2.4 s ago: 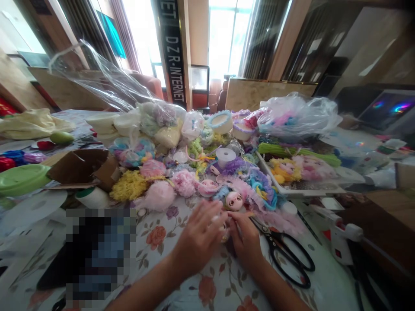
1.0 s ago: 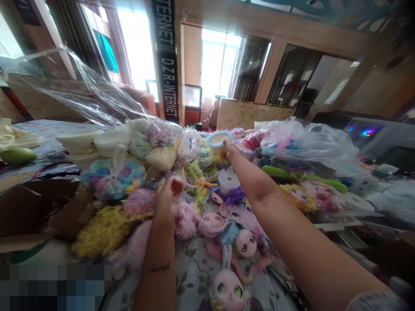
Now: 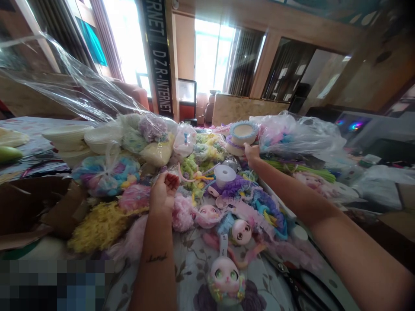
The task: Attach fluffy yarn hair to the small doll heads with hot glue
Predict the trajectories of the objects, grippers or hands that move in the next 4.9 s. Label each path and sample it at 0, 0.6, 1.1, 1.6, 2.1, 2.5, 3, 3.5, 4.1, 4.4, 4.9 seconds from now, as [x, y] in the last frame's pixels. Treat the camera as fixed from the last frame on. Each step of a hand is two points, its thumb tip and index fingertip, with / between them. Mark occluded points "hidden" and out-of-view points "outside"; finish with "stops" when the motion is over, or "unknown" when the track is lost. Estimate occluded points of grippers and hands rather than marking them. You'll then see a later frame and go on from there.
round cream basket with blue trim: [244, 132] [234, 133] stops
pale green fluffy yarn hair: hidden hidden hidden hidden hidden [196, 133] [178, 187] stops
yellow fluffy yarn hair: hidden hidden [229, 134] [182, 185] [181, 190] [190, 188] [188, 199] stops
pale blue fluffy yarn hair: hidden hidden hidden hidden hidden hidden hidden hidden [218, 131] [218, 118] [184, 158]
left hand: [168, 173]/[168, 176] [165, 173]/[165, 176] [182, 173]/[184, 171] [177, 170]/[175, 169] [170, 174]/[171, 169] [178, 171]/[183, 163] [167, 174]/[166, 172] [168, 175]/[167, 172] [173, 176]/[170, 172] [173, 175]/[170, 172] [186, 174]/[186, 166]
right hand: [240, 143]/[242, 144] [214, 139]/[216, 137] [228, 127]/[225, 121] [205, 154]/[203, 153] [213, 139]/[212, 139] [208, 137]/[199, 133] [200, 156]/[200, 159] unknown

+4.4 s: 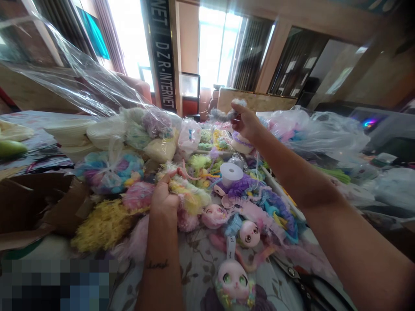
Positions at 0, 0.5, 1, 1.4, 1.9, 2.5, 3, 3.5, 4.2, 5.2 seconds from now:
pale green fluffy yarn hair: [184, 186] [187, 186] [190, 187] [190, 188] [193, 186] [192, 183] [187, 176] [192, 188] [193, 187] [249, 282]
yellow fluffy yarn hair: [193, 201] [194, 200] [198, 200] [200, 204] [192, 198] [192, 196] [186, 181] [219, 123] [219, 141] hidden
pale blue fluffy yarn hair: [227, 112] [191, 155] [194, 169] [190, 166] [219, 139] [222, 139] [197, 171] [237, 141] hidden hidden
left hand: [178, 173]/[175, 170] [192, 172]/[192, 164] [191, 172]/[191, 166] [193, 168]/[190, 162] [185, 170]/[185, 166] [182, 169]/[188, 160] [174, 166]/[190, 158] [173, 169]/[182, 166] [177, 171]/[182, 167] [229, 257]/[236, 257]
right hand: [231, 104]/[230, 112] [195, 159]/[200, 154] [196, 156]/[197, 156] [198, 179]/[207, 181] [222, 144]/[224, 149] [222, 148]/[229, 154] [194, 195]/[206, 190] [231, 125]/[230, 125] [225, 139]/[227, 137] outside/[262, 276]

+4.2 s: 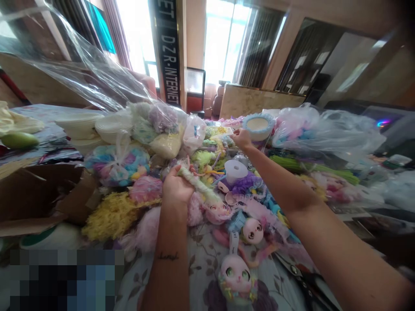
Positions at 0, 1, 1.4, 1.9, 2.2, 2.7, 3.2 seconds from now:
pale green fluffy yarn hair: [197, 183] [254, 277] [258, 300] [256, 292] [248, 295] [250, 305] [253, 291]
left hand: [182, 167]/[187, 162] [235, 251]/[242, 252] [187, 276]/[189, 256] [248, 303]/[245, 276] [232, 286]/[229, 260] [236, 294]/[240, 273] [235, 308]/outside
right hand: [230, 136]/[232, 134] outside/[267, 272] outside/[279, 287] [286, 304]/[271, 287] outside [276, 310]/[258, 288] [278, 296]/[266, 298]

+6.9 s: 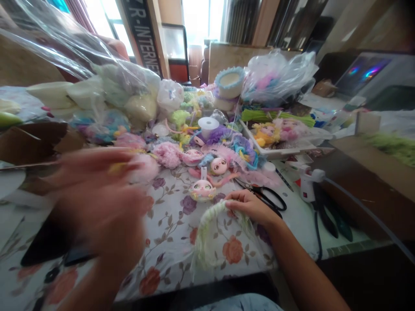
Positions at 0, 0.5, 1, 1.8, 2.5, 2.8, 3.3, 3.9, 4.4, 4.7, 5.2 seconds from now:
green-eyed doll head: [203, 189] [193, 179] [183, 179] [182, 179] [186, 184] [192, 180] [198, 190] [197, 191] [195, 179] stops
pale green fluffy yarn hair: [213, 212] [212, 213] [210, 210] [210, 209] [215, 207] [201, 186] [194, 178] [193, 181] [191, 178] [193, 183] [198, 163]
right hand: [225, 203]/[225, 209] [224, 204]/[225, 210] [221, 199]/[223, 207] [221, 199]/[222, 207] [227, 197]/[225, 201] [223, 186]/[225, 185] [216, 180]/[219, 181] [212, 181]/[212, 182] [210, 183]/[212, 183] [211, 181]/[211, 181] [213, 171]/[215, 174]

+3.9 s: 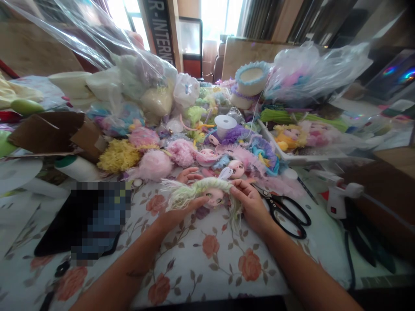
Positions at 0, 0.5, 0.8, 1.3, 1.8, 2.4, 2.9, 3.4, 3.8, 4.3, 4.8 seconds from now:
green-eyed doll head: [213, 196] [211, 182] [211, 182] [211, 182] [211, 182] [211, 190] [207, 192] stops
pale green fluffy yarn hair: [209, 184] [208, 182] [209, 186] [215, 164] [216, 171] [213, 178] [211, 179] [212, 179] [211, 181] [212, 179] [211, 178]
left hand: [207, 194]/[202, 174] [175, 169]/[184, 178] [195, 175]/[196, 171] [207, 166]/[209, 159] [210, 169]/[211, 168] [210, 194]/[202, 174] [212, 198]/[203, 178] [207, 187]/[201, 171] [200, 182]/[198, 182] stops
right hand: [231, 187]/[230, 186] [229, 188]/[229, 188] [229, 186]/[228, 185] [232, 175]/[233, 178] [226, 181]/[230, 186] [213, 199]/[225, 184] [213, 202]/[221, 179] [215, 198]/[220, 176] [214, 200]/[218, 178] [213, 199]/[218, 178] [230, 181]/[225, 181]

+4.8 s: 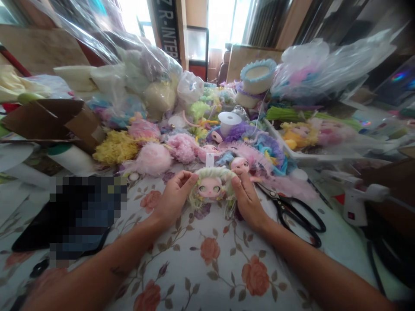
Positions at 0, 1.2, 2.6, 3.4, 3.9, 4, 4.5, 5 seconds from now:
green-eyed doll head: [210, 188] [213, 189] [209, 183] [206, 192] [203, 200] [204, 187] stops
pale green fluffy yarn hair: [213, 173] [212, 175] [209, 168] [209, 174] [211, 187] [214, 196] [214, 200] [215, 205]
left hand: [199, 173]/[198, 179] [201, 179]/[197, 183] [207, 182]/[198, 175] [202, 186]/[195, 171] [211, 202]/[209, 178] [209, 202]/[210, 190] [213, 201]/[214, 204] [213, 204]/[215, 204]
right hand: [234, 176]/[228, 177] [227, 183]/[230, 189] [225, 179]/[224, 183] [228, 179]/[226, 178] [223, 193]/[222, 186] [217, 205]/[218, 190] [221, 202]/[219, 200] [219, 209]/[219, 204]

